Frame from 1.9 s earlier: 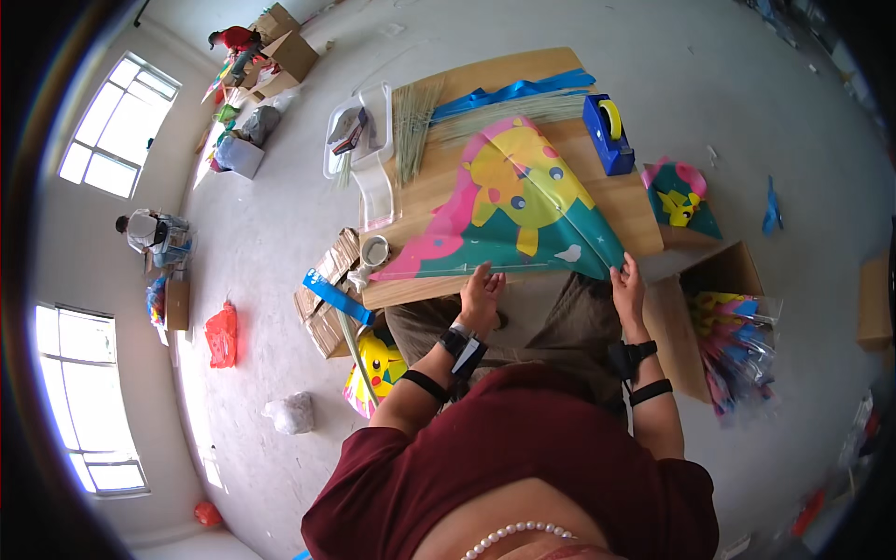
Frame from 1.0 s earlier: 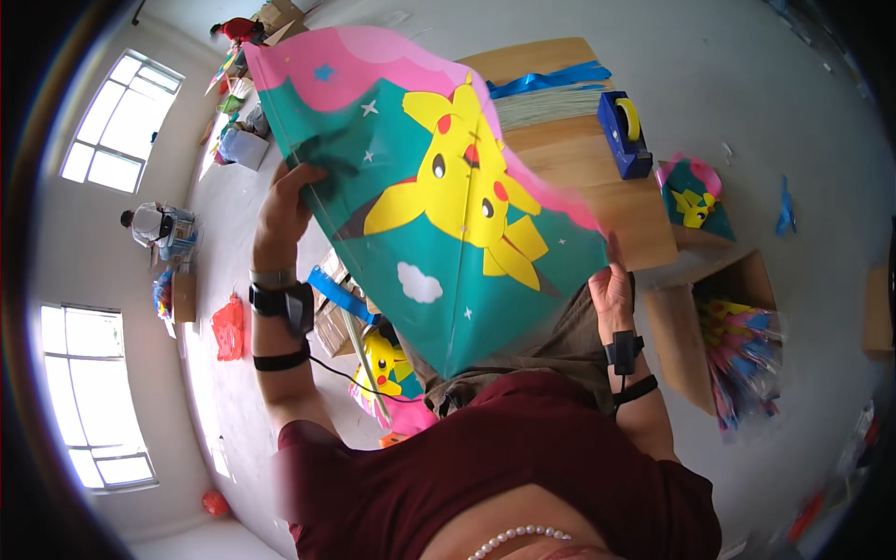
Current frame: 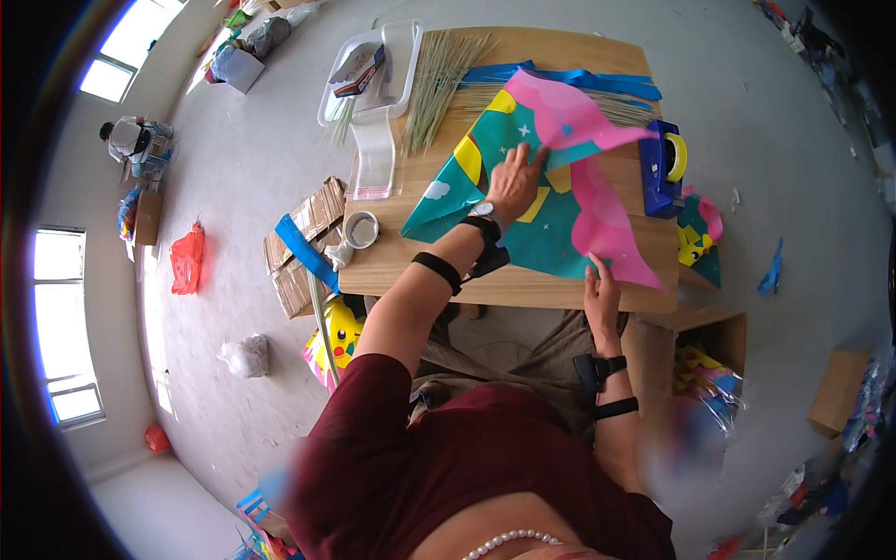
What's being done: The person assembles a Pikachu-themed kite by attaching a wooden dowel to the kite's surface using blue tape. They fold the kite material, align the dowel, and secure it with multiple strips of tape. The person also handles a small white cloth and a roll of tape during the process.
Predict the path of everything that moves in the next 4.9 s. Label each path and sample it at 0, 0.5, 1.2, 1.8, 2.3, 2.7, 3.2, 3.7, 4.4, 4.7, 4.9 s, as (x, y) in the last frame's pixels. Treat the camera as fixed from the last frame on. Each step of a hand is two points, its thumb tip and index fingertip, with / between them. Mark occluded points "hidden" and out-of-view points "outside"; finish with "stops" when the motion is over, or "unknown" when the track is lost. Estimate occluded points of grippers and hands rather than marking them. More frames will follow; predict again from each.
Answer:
Pikachu kite sheet: (539, 189) (522, 196) (534, 197) stops
thin wooden dowel: hidden hidden hidden hidden (588, 223) (588, 312) (596, 313) (556, 302) (569, 248) (570, 259) (570, 265)
left hand: (528, 175)/(545, 149) (544, 222)/(548, 193) (432, 128)/(430, 128) (426, 125)/(421, 128) (491, 256)/(490, 252) (496, 329)/(496, 325) (530, 323)/(532, 318) (545, 294)/(546, 296) (558, 248)/(562, 244) (555, 261)/(566, 258) (551, 267)/(564, 263)
right hand: (589, 268)/(591, 255) (605, 270)/(604, 255) (601, 292)/(605, 273) (599, 302)/(604, 282) (629, 275)/(629, 259) (605, 309)/(599, 307) (581, 316)/(575, 315) (557, 304)/(552, 304) (634, 318)/(633, 311) (644, 311)/(651, 300) (651, 305)/(658, 292)

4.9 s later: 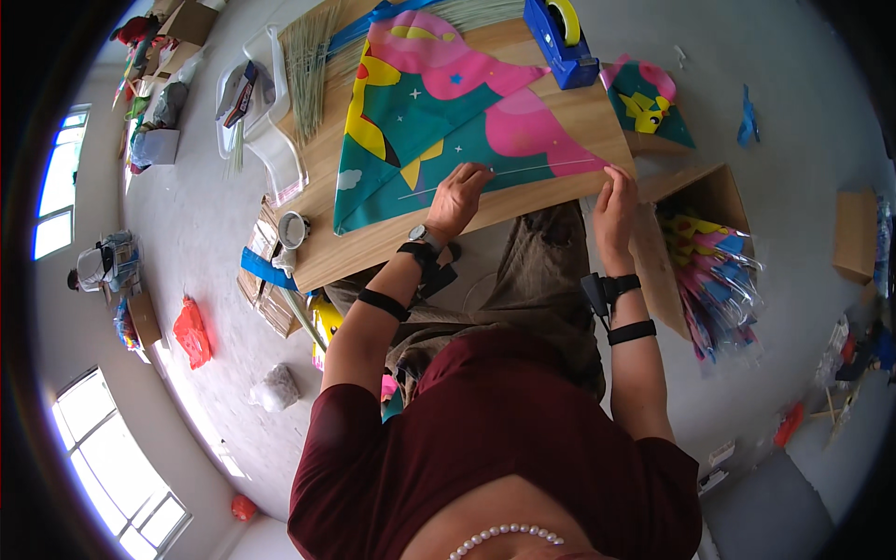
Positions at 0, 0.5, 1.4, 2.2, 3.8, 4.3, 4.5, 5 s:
left hand: (479, 185)/(490, 174) (478, 188)/(489, 179) (484, 183)/(484, 177) (482, 187)/(487, 180) (421, 228)/(408, 203) stops

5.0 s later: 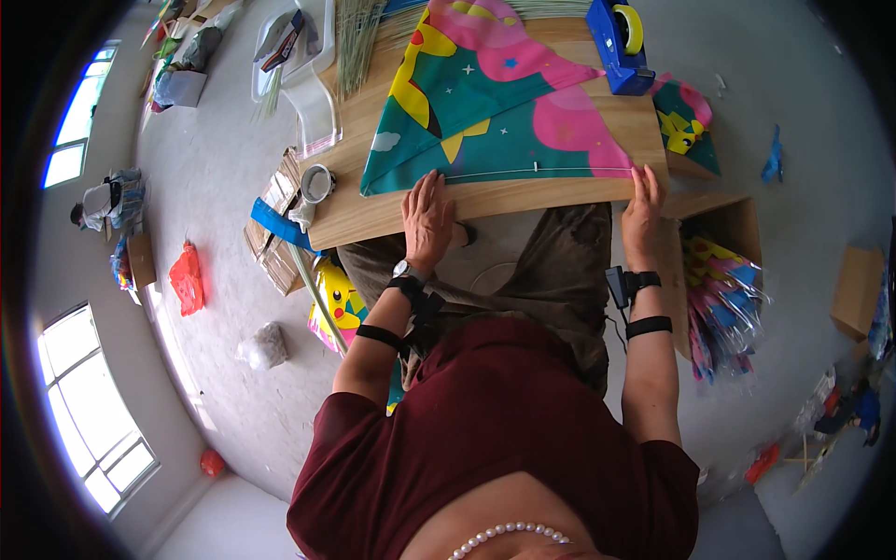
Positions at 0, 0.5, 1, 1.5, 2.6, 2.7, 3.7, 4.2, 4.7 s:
long strip of clear tape: hidden hidden hidden hidden hidden hidden (636, 80) (663, 178) (650, 189)
left hand: (449, 205)/(441, 178) (447, 205)/(432, 177) (449, 204)/(434, 178) (449, 205)/(437, 179) (449, 203)/(438, 178) (449, 203)/(438, 178) (617, 79)/(630, 88) (619, 82)/(627, 88) (632, 81)/(629, 86)
right hand: (636, 196)/(635, 166) (639, 193)/(640, 165) (638, 196)/(637, 165) (637, 197)/(635, 165) (638, 195)/(636, 167) (638, 195)/(636, 167) (641, 66)/(639, 76) (691, 273)/(685, 271) (658, 299)/(657, 295)

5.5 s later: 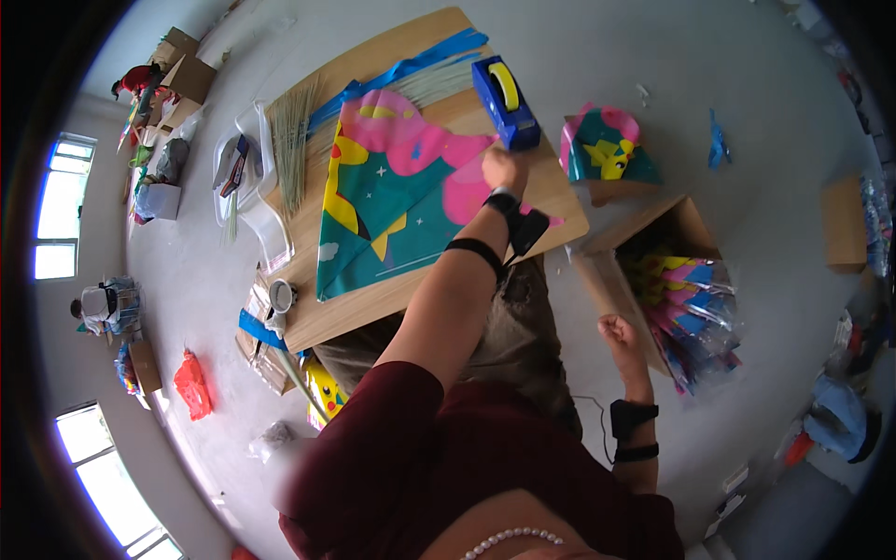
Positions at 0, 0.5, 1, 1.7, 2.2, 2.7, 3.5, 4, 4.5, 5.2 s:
long strip of clear tape: (553, 238) (522, 227) (443, 268) (451, 273) (459, 259) (461, 254) stops
left hand: (512, 153)/(507, 157) (433, 148)/(429, 151) (345, 262)/(345, 262) (349, 281)/(349, 280) (361, 283)/(361, 282) (366, 278)/(365, 278) (371, 276)/(367, 281) stops
right hand: (600, 327)/(599, 324) (611, 304)/(612, 301) (549, 272)/(551, 263) (565, 258)/(568, 256) (566, 228)/(564, 229) (563, 221)/(566, 221) (562, 216)/(565, 208) stops

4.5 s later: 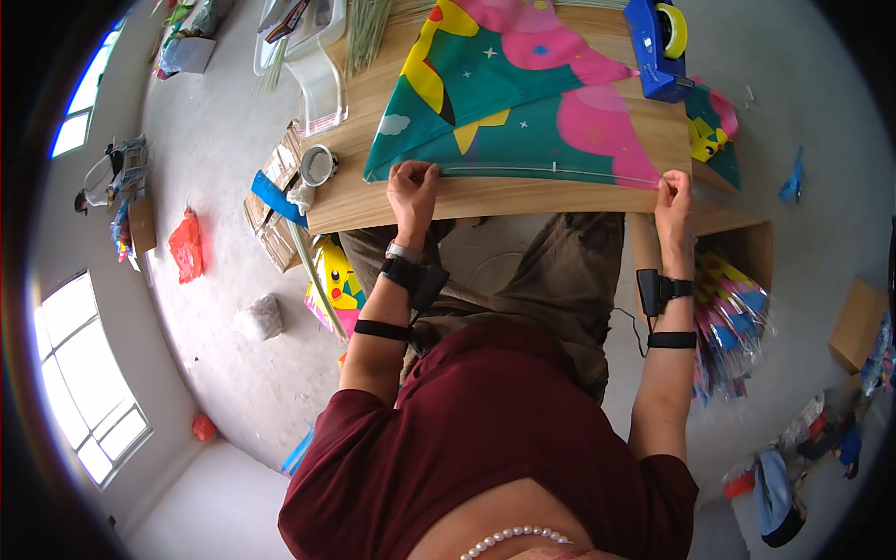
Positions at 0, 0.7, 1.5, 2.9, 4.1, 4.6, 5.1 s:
left hand: (435, 166)/(428, 169) (436, 167)/(429, 169) (438, 168)/(431, 169) (440, 164)/(432, 164) (439, 161)/(432, 164) (437, 162)/(424, 158) (525, 198)/(525, 161)
right hand: (662, 180)/(667, 176) (660, 180)/(666, 175) (662, 181)/(665, 173) (656, 175)/(661, 170) (656, 172)/(664, 167) (661, 173)/(667, 167) (587, 186)/(584, 159)

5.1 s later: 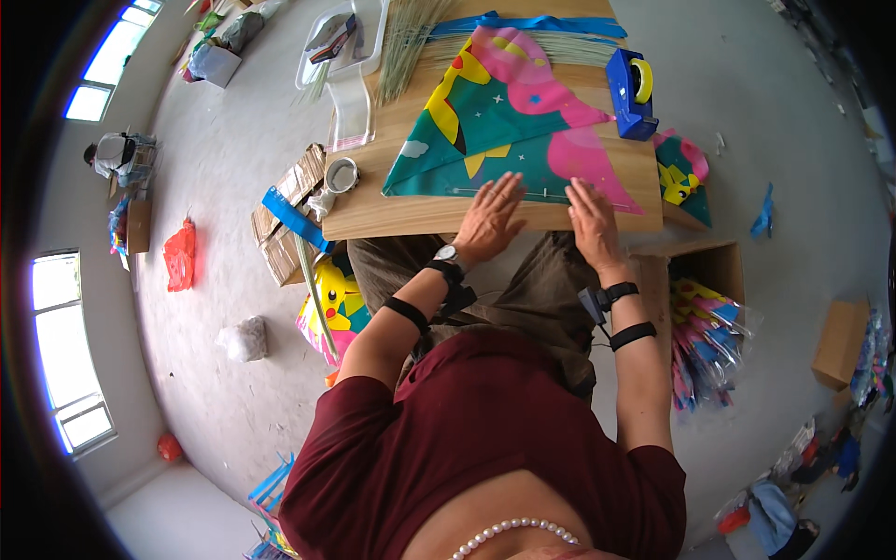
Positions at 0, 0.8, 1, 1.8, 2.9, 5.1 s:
left hand: (520, 220)/(522, 188) (454, 229)/(461, 194) (432, 228)/(437, 193) (468, 225)/(466, 192) (502, 229)/(510, 203) (520, 233)/(537, 205)
right hand: (573, 209)/(570, 187) (622, 228)/(616, 205) (652, 237)/(648, 214) (609, 228)/(613, 202) (597, 222)/(596, 199) (652, 129)/(649, 135)

